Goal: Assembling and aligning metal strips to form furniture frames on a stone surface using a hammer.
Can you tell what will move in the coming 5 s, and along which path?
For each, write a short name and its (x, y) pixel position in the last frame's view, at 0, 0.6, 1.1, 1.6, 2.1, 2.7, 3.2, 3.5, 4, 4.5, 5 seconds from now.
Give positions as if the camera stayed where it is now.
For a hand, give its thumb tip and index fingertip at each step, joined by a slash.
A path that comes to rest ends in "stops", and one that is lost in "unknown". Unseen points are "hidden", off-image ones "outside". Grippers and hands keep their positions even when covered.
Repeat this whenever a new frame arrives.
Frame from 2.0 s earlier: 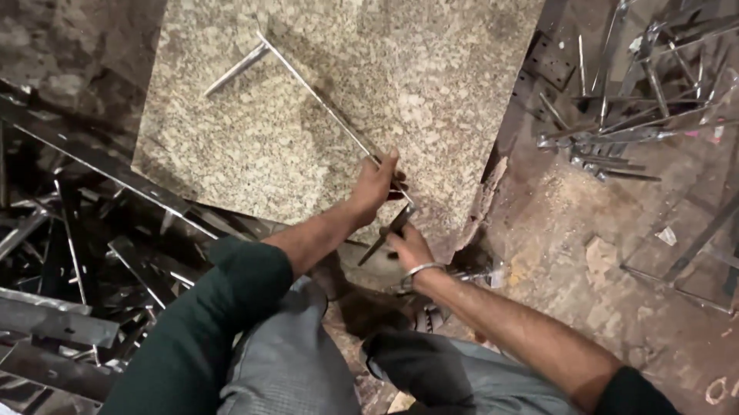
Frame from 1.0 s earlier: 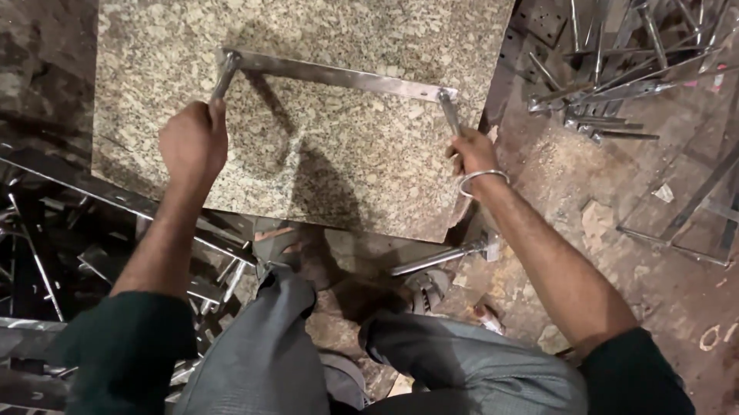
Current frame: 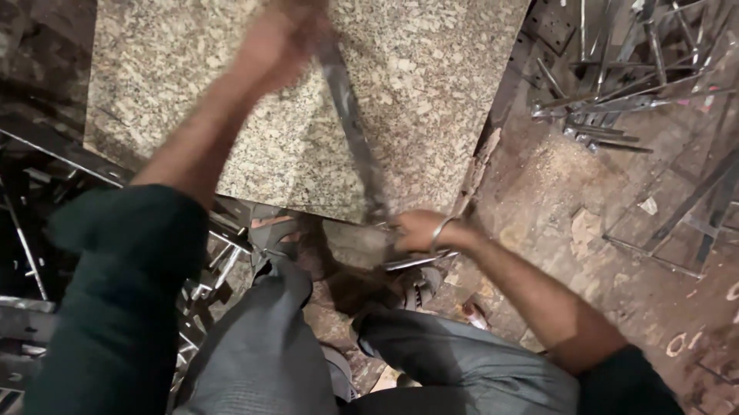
metal strip with two rod legs: (350, 124) (359, 89) (343, 65) (327, 30) (326, 30) (324, 33) (346, 12) (352, 9) (348, 8) (355, 20) (346, 114)
left hand: (312, 31)/(317, 38) (307, 177)/(316, 196) (219, 92)/(237, 118) (225, 107)/(213, 95) (218, 149)/(216, 129) (225, 152)/(216, 129) (226, 107)/(215, 75) (226, 106)/(220, 82) (228, 90)/(219, 80) (232, 76)/(212, 71) (228, 81)/(217, 90)
right hand: (401, 247)/(400, 235) (331, 233)/(323, 207) (479, 104)/(491, 89) (437, 155)/(451, 132) (431, 159)/(443, 119) (430, 160)/(440, 121) (430, 162)/(442, 121) (431, 163)/(443, 123) (431, 166)/(444, 125) (434, 157)/(447, 119) (498, 91)/(501, 83)

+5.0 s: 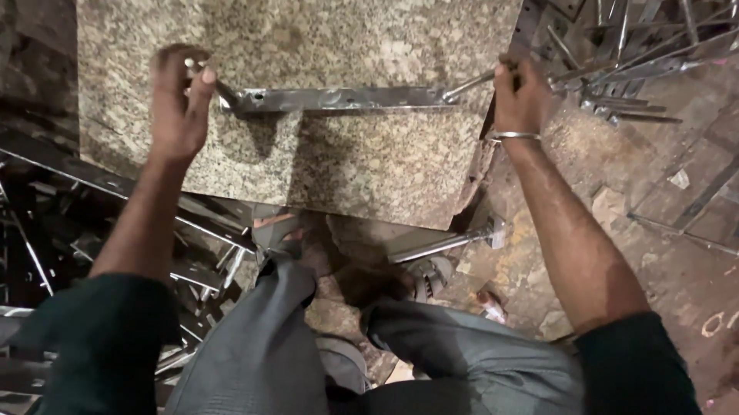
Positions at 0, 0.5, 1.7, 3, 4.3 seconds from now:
metal strip with two rod legs: (337, 99) (352, 120) (354, 125) (356, 146) (341, 81)
left hand: (210, 67)/(201, 78) (202, 72)/(222, 107) (198, 87)/(221, 118) (312, 243)/(309, 232) (226, 100)/(210, 96)
right hand: (500, 68)/(504, 59) (434, 116)/(457, 76) (419, 132)/(438, 88) (328, 194)/(301, 165) (474, 107)/(472, 103)

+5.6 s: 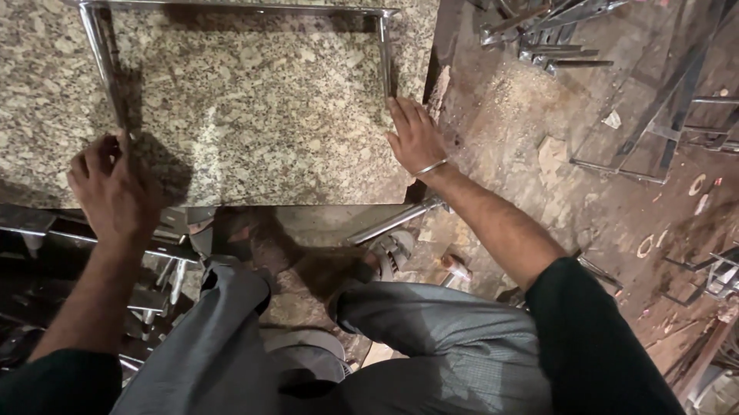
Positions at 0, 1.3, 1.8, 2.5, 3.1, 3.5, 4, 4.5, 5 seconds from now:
metal strip with two rod legs: (240, 7) (250, 53) (402, 145) (399, 185) (401, 191) (402, 192) (391, 189) (306, 95) (250, 34)
steel hammer with chrome handle: (400, 220) (413, 222) (400, 225) (413, 267) (451, 223) (503, 232) (424, 254) (399, 228) (396, 231)
left hand: (135, 161)/(129, 146) (166, 76)/(133, 78) (363, 158)/(335, 167) (369, 202)/(356, 197) (368, 207)/(354, 203) (370, 207)/(356, 206) (366, 202)/(338, 200) (256, 113)/(208, 106) (146, 21)/(130, 18)
right hand: (384, 134)/(392, 98) (360, 205)/(364, 208) (357, 210)/(362, 210) (385, 273)/(389, 270) (429, 221)/(423, 229) (472, 228)/(467, 226) (409, 257)/(414, 262) (382, 233)/(395, 223) (409, 199)/(419, 171)

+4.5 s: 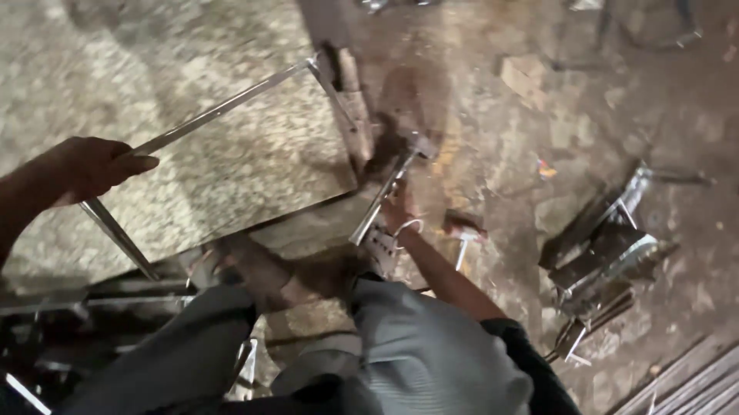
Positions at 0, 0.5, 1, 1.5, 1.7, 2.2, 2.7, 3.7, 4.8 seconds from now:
metal strip with two rod legs: (202, 119) (112, 99) (99, 105) (58, 83) (59, 81) (68, 86) (74, 88) (78, 77) (125, 122)
steel hammer with chrome handle: (390, 188) (370, 190) stops
left hand: (157, 163)/(126, 177) (31, 142)/(24, 145) (84, 249)/(79, 243) (83, 247)/(66, 230) (80, 242)/(81, 233) (87, 249)/(63, 225) (81, 240)/(55, 227) (90, 243)/(69, 229) (90, 201)/(88, 203)
right hand: (382, 198)/(393, 183) (354, 163)/(353, 128) (295, 167)/(274, 127) (277, 144)/(259, 96) (279, 144)/(260, 93) (286, 140)/(267, 92) (292, 141)/(267, 94) (286, 121)/(275, 86) (365, 182)/(379, 176)

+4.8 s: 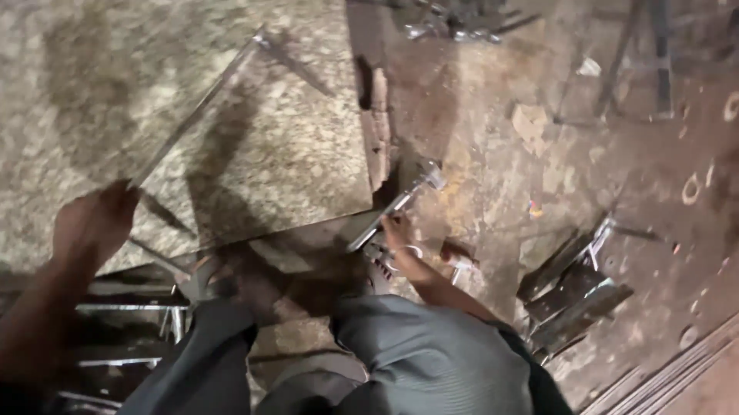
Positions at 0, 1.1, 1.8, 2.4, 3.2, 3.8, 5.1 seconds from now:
metal strip with two rod legs: (185, 124) (396, 201) (400, 207) (332, 150) (231, 217) (188, 152) (139, 135)
steel hammer with chrome handle: (396, 207) (460, 251) (466, 233) (389, 245) (385, 225) stops
left hand: (135, 192)/(128, 194) (361, 222)/(341, 224) (359, 234)/(345, 234) (276, 178)/(253, 196) (174, 286)/(168, 307) (128, 190)/(110, 191) (106, 274)/(78, 260)
right hand: (382, 215)/(394, 211) (439, 259)/(436, 259) (463, 233)/(452, 239) (373, 261)/(391, 255) (344, 107)/(345, 113) (327, 161)/(330, 166) (312, 202)/(305, 167)

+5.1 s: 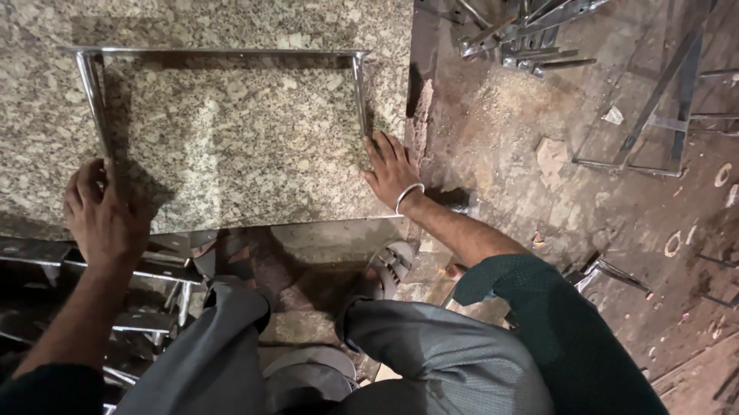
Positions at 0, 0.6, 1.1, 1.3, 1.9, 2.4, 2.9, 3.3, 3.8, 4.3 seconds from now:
metal strip with two rod legs: (222, 52) (224, 53) (235, 68) (264, 155) (262, 190) (266, 192) (267, 192) (265, 193) (273, 193) (286, 188)
left hand: (138, 191)/(111, 167) (140, 191)/(114, 170) (112, 160)/(92, 171) (92, 150)/(80, 166) (126, 129)/(116, 120) (118, 140)/(118, 122) (122, 140)/(122, 114) (116, 140)/(115, 118) (112, 150)/(105, 126) (275, 216)/(277, 234)
right hand: (362, 173)/(368, 137) (365, 173)/(369, 137) (376, 135)/(388, 129) (405, 124)/(416, 122) (392, 106)/(387, 87) (390, 114)/(375, 91) (392, 113)/(376, 90) (389, 113)/(374, 90) (384, 118)/(376, 94) (388, 144)/(403, 135)

